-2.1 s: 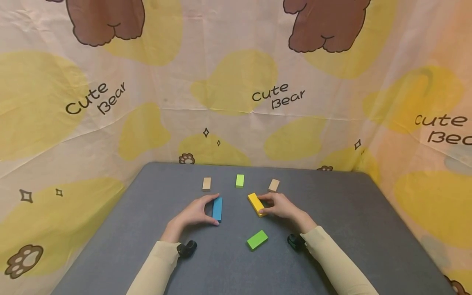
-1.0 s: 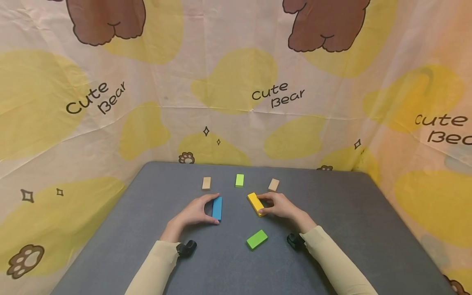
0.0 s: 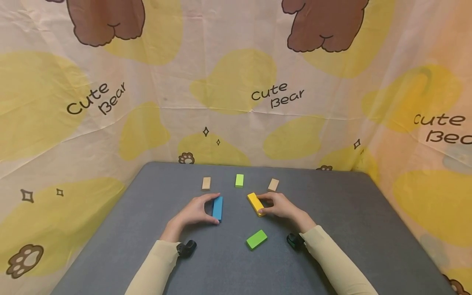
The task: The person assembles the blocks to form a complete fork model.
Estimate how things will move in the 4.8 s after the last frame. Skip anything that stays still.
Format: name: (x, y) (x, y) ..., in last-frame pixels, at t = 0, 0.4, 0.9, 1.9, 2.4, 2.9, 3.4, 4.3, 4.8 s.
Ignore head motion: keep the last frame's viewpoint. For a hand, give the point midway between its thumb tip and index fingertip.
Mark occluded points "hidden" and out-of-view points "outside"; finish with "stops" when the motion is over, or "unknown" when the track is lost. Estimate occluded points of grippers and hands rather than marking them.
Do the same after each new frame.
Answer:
long blue block: (217, 209) (218, 209) (222, 212) (230, 217) (230, 219) (232, 220) (233, 222) (236, 224) (236, 225)

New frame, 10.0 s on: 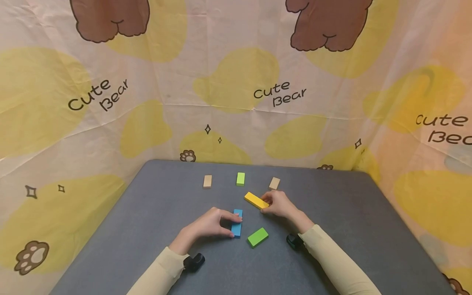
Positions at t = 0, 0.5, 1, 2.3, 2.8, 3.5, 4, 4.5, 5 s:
long yellow block: (257, 201) (256, 200) (256, 200) (252, 198) (249, 199) (245, 200) (243, 202) (241, 203) (240, 205)
right hand: (258, 207) (258, 206) (257, 206) (254, 201) (251, 201) (247, 202) (244, 203) (243, 205) (242, 207)

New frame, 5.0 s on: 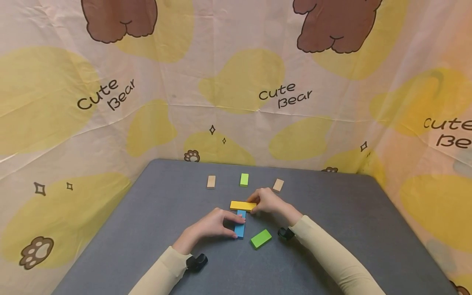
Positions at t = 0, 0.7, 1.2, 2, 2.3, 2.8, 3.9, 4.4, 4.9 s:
left hand: (239, 230) (239, 230) (239, 230) (239, 230) (239, 230) (239, 228) (243, 230) (242, 227) (235, 220)
right hand: (246, 208) (245, 210) (246, 210) (246, 210) (245, 210) (251, 208) (265, 233) (260, 237) (249, 234)

